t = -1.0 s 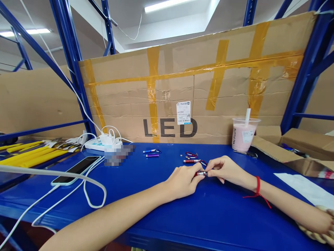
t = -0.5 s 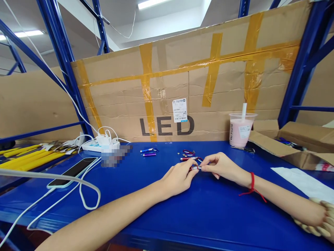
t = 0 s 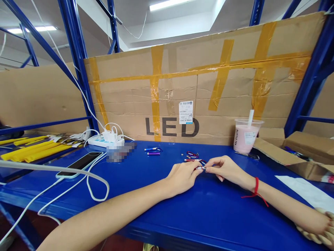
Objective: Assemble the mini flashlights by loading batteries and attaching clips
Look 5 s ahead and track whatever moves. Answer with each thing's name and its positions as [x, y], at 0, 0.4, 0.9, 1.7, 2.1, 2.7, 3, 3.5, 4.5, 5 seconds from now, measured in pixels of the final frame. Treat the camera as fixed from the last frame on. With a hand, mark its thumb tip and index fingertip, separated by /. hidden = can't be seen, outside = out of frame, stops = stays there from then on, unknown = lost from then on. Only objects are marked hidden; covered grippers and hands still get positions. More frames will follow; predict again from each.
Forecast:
mini metallic flashlight: [200, 168] [202, 171] [204, 174] [199, 169] [200, 168] [199, 169] [198, 169] [198, 168] [200, 165] [203, 169]
left hand: [202, 169]/[203, 171] [201, 171]/[204, 173] [203, 174]/[205, 179] [199, 170]/[201, 173] [201, 169]/[208, 170] [198, 170]/[203, 174] [198, 170]/[202, 174] [199, 169]/[201, 174] [196, 166]/[201, 169] [199, 169]/[204, 175]
right hand: [203, 170]/[204, 171] [204, 172]/[206, 174] [205, 175]/[209, 179] [202, 167]/[208, 180] [202, 167]/[207, 178] [200, 169]/[205, 180] [201, 168]/[205, 180] [199, 167]/[204, 178] [206, 166]/[203, 165] [206, 169]/[205, 171]

